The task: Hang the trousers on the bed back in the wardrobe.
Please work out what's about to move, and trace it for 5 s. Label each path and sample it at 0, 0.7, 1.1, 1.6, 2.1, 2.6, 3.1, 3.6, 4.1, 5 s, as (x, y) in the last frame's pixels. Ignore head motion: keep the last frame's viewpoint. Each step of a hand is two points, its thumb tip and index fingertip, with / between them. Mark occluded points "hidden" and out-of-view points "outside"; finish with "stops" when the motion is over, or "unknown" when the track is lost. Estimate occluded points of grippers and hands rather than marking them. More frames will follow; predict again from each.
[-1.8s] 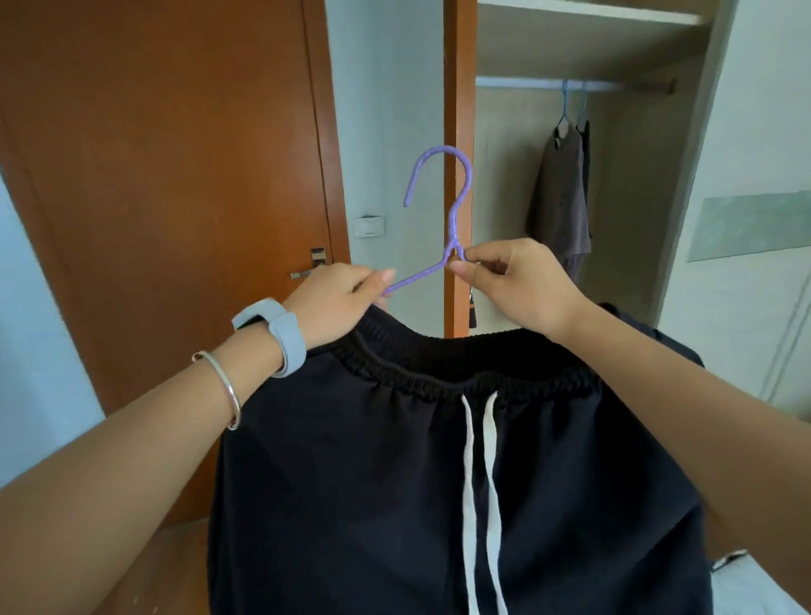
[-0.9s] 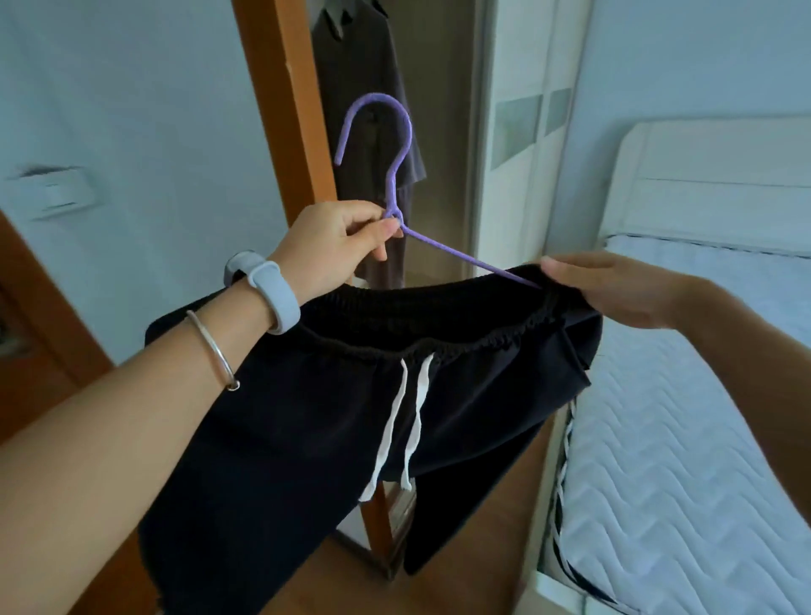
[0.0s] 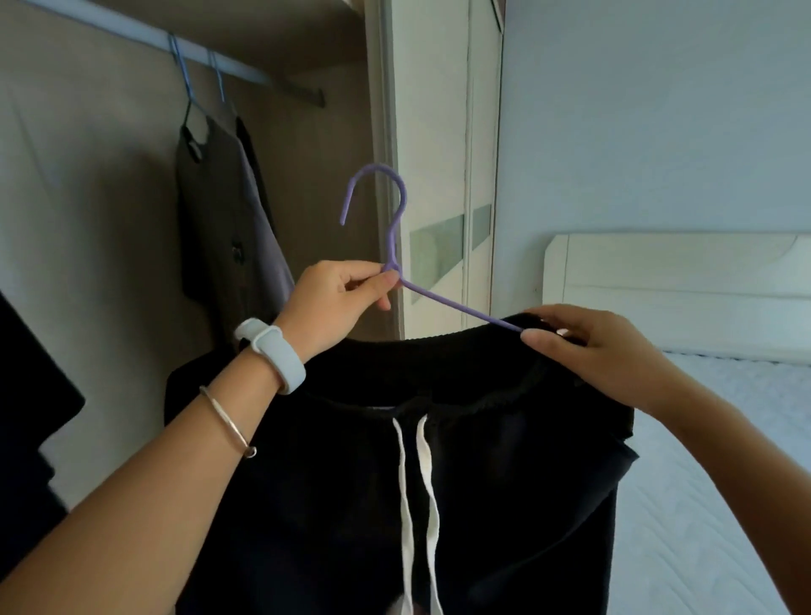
black drawstring trousers on purple hanger: (399, 488) (251, 270) (176, 227) (77, 218) (93, 277) (56, 336) (79, 344) (93, 322) (90, 264) outside
navy garment on purple hanger: (28, 418) (28, 418) (28, 418) (28, 418) (28, 418) (28, 418) (28, 418) (28, 418) (28, 418) outside
left hand: (396, 265)/(399, 295) (159, 117)/(174, 125) (113, 56)/(127, 71) outside/(2, 38) (14, 58)/(10, 88) (151, 405)/(136, 414) (130, 391)/(120, 398) (152, 347)/(110, 333) outside outside
right hand: (518, 329)/(510, 327) (258, 179)/(253, 188) (151, 112)/(153, 118) (30, 69)/(21, 68) (72, 245)/(51, 201) (176, 510)/(190, 513) (161, 455)/(162, 467) (167, 370)/(150, 382) (63, 38)/(46, 59) outside

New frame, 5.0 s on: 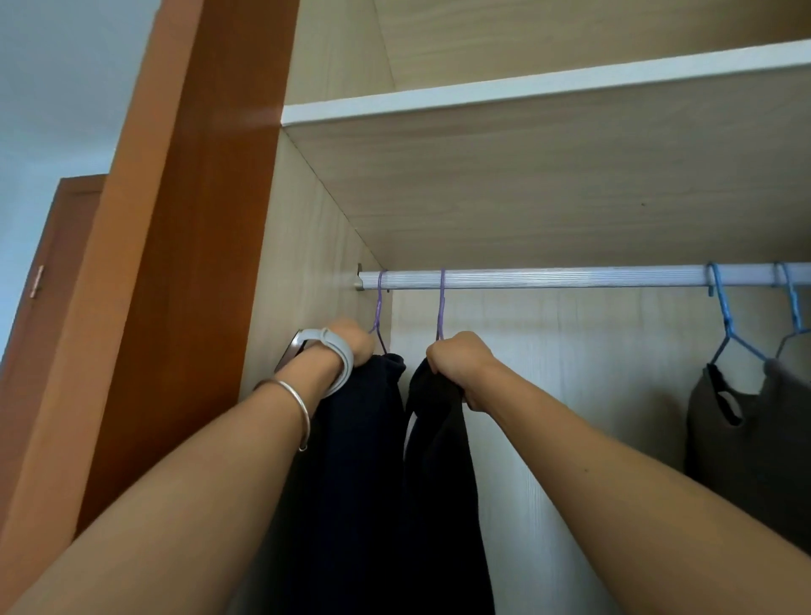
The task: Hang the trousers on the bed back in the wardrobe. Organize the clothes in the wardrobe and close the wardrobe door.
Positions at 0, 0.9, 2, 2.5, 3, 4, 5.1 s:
black drawstring trousers on purple hanger: (444, 495) (451, 434) (451, 434) (451, 434) (413, 491) (387, 505) (371, 488)
navy garment on purple hanger: (348, 488) (317, 533) stops
grey-purple T-shirt on blue hanger: (748, 444) outside (596, 513) (516, 505) (516, 500) (447, 502) (416, 495)
black T-shirt on blue hanger: hidden outside (707, 516) (613, 506) (652, 490) (612, 507) (472, 497)
left hand: (358, 339)/(360, 356) (759, 367)/(751, 393) (577, 344)/(593, 362) (504, 331)/(505, 357) (413, 355)/(408, 375) (451, 360)/(423, 371) (398, 361)/(405, 374)
right hand: (439, 363)/(436, 362) outside (680, 372)/(666, 377) (613, 350)/(604, 336) (512, 376)/(512, 381) (630, 375)/(629, 385) (427, 354)/(446, 341)

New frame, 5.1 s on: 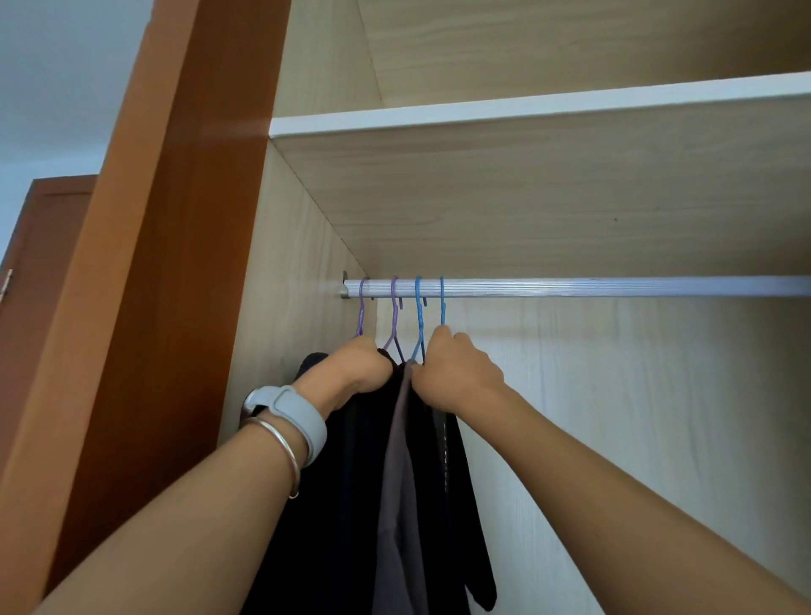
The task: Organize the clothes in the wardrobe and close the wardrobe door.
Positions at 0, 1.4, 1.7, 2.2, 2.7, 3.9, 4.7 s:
black drawstring trousers on purple hanger: (355, 495) (378, 493) (397, 496) (393, 537) outside outside outside
grey-purple T-shirt on blue hanger: (399, 501) (422, 506) (452, 510) (463, 559) outside outside outside
black T-shirt on blue hanger: (454, 501) (488, 512) stops
left hand: (382, 368)/(389, 381) (380, 373)/(387, 373) (387, 376)/(390, 373) (389, 402)/(392, 365) outside outside unknown
right hand: (411, 361)/(429, 348) (426, 376)/(423, 376) (437, 377)/(433, 386) (443, 398)/(447, 390) outside outside unknown

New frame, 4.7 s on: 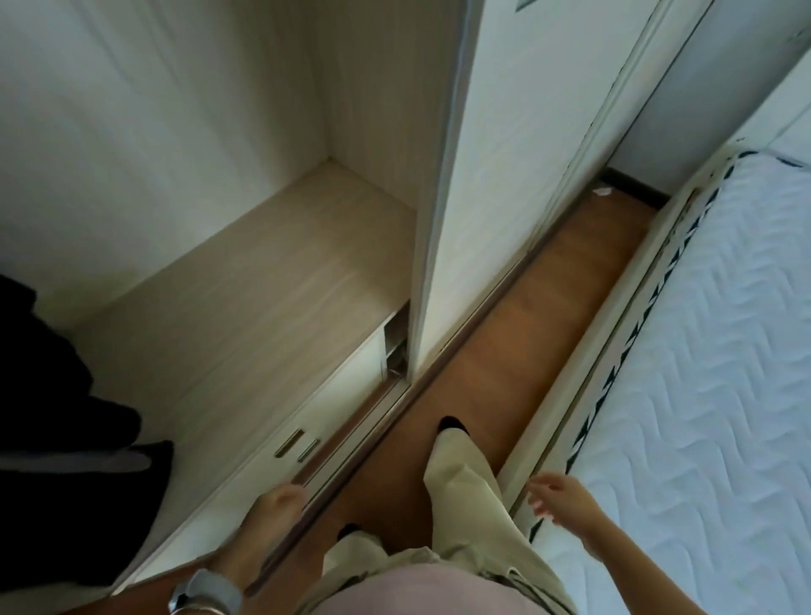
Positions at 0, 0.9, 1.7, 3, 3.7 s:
white sliding wardrobe door: (526, 139) (526, 139) outside outside outside
left hand: (304, 499)/(313, 499) (442, 231)/(400, 207) (432, 166)/(404, 140) unknown
right hand: (535, 488)/(526, 492) (530, 131)/(528, 104) (444, 11)/outside unknown

